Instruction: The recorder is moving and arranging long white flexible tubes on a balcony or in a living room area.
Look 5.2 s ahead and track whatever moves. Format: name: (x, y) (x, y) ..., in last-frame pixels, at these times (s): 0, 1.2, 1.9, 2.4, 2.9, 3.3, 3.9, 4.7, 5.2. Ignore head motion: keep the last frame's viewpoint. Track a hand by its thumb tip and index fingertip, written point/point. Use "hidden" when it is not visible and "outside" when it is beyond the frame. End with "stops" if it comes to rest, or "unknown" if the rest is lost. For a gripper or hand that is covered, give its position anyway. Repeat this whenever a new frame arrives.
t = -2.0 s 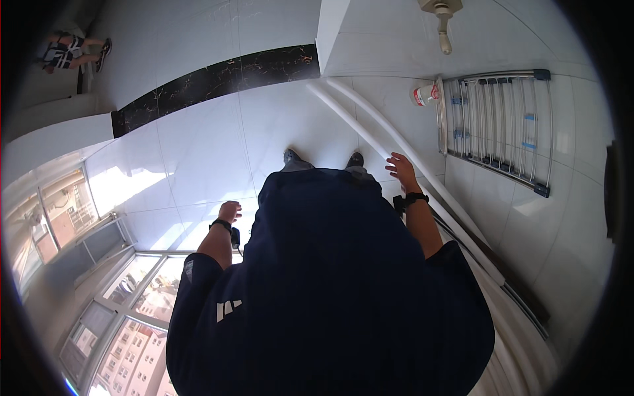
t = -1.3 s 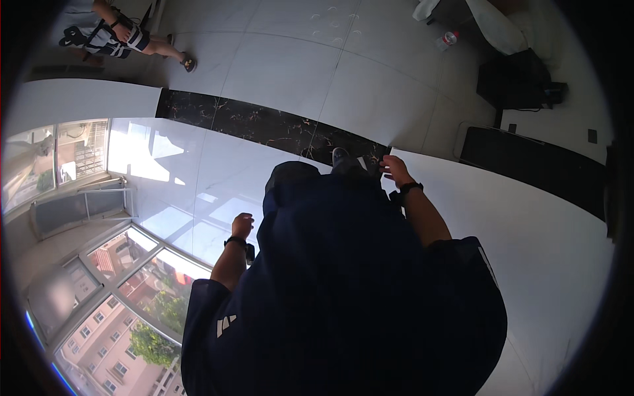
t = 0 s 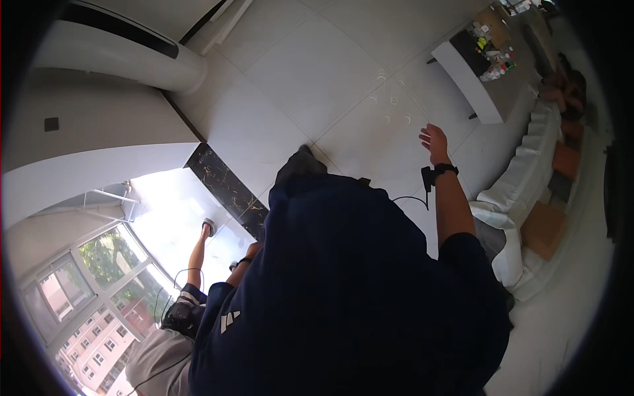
long white foam tube: hidden outside outside outside outside outside outside (270, 27) (289, 197)
left hand: (268, 251)/(269, 250) (221, 59)/(224, 65) outside outside outside outside outside (359, 35)/(364, 40) (363, 141)/(363, 149)
right hand: (429, 130)/(427, 127) outside outside outside outside unknown

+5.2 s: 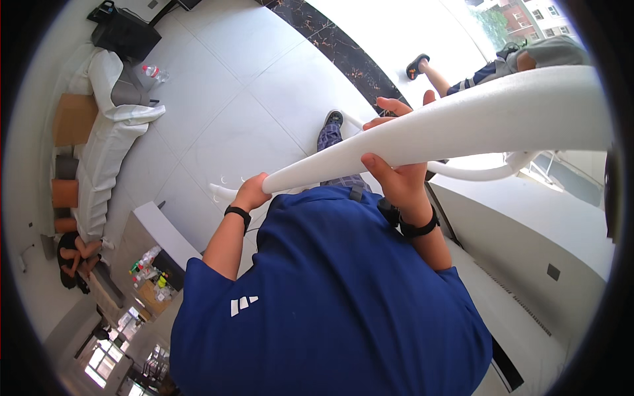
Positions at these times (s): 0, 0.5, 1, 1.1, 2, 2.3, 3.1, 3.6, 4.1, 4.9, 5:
long white foam tube: (347, 157) outside outside outside hidden hidden outside outside outside hidden hidden
left hand: (269, 193)/(268, 184) (283, 53)/(279, 47) (273, 7)/(267, 8) (271, 4)/(266, 7) outside outside outside outside outside outside outside/(363, 2)
right hand: (364, 155)/(379, 120) outside outside outside unknown

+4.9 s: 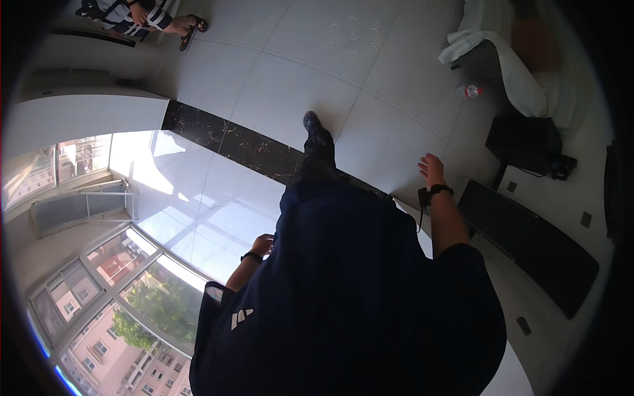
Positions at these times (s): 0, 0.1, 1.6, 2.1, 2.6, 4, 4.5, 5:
left hand: (270, 238)/(273, 234) (266, 211)/(270, 208) (209, 36)/(210, 36) outside outside outside outside outside
right hand: (425, 155)/(423, 154) (422, 125)/(420, 123) outside outside outside outside outside unknown

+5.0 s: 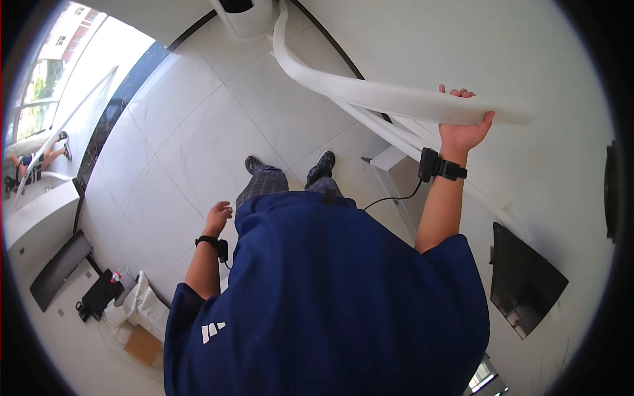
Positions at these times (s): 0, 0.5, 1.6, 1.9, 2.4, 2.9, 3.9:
long white foam tube: (347, 89) (129, 235) (88, 101) (29, 121) (33, 104) (28, 115) (18, 151)
left hand: (230, 210)/(229, 203) (184, 196)/(158, 166) (65, 131)/(68, 121) (46, 128)/(50, 122) (42, 118)/(40, 116) (31, 141)/(27, 144) (23, 168)/(21, 168)
right hand: (493, 113)/(475, 93) (83, 73)/(65, 108) (46, 119)/(47, 122) unknown

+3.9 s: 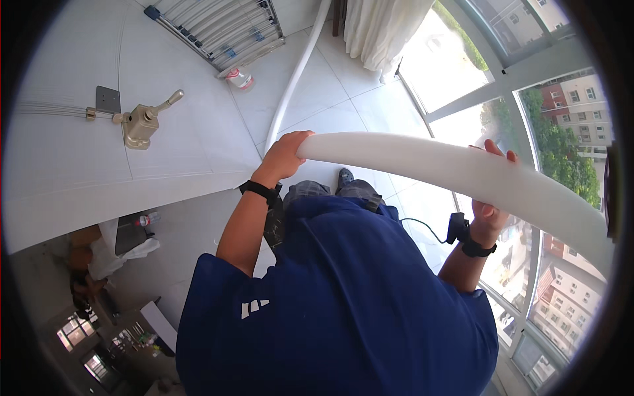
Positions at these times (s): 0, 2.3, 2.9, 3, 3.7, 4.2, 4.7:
long white foam tube: (381, 153) (271, 126) hidden hidden hidden hidden hidden
left hand: (306, 152)/(314, 129) (351, 195)/(347, 196) (335, 276)/(334, 275) (351, 264)/(351, 261) (256, 358)/(256, 357) (261, 363)/(264, 361) (265, 359)/(266, 356)
right hand: (492, 216)/(505, 145) (292, 88)/(293, 89) (235, 200)/(237, 199) (221, 214)/(222, 214) (195, 279)/(198, 274) (182, 313)/(184, 308) (191, 364)/(192, 360)

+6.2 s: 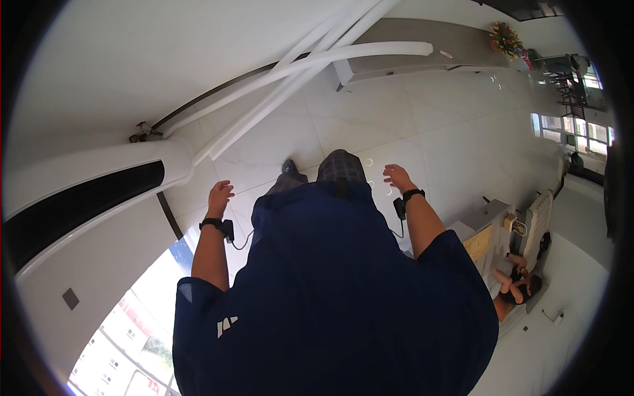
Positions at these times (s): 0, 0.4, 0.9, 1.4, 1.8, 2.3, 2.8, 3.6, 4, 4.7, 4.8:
long white foam tube: (302, 64) (302, 64) (307, 65) (289, 75) (265, 208) (224, 238) (153, 270) (150, 322) (182, 338) (195, 372) (194, 374)
left hand: (230, 188)/(230, 183) (236, 221)/(236, 218) (262, 250)/(263, 246) (278, 244)/(276, 241) (275, 252)/(243, 263) (223, 295)/(214, 304) (152, 341)/(148, 343) (215, 360)/(214, 361) (210, 372)/(210, 378) (218, 393)/(215, 394) (215, 395)/(212, 395)
right hand: (385, 171)/(384, 168) (401, 75)/(401, 78) (393, 44)/(387, 48) outside/(366, 0) (224, 74)/(179, 145) (123, 324)/(111, 308) (169, 316)/(160, 317) (153, 389)/(144, 385) (152, 391)/(154, 390) outside outside

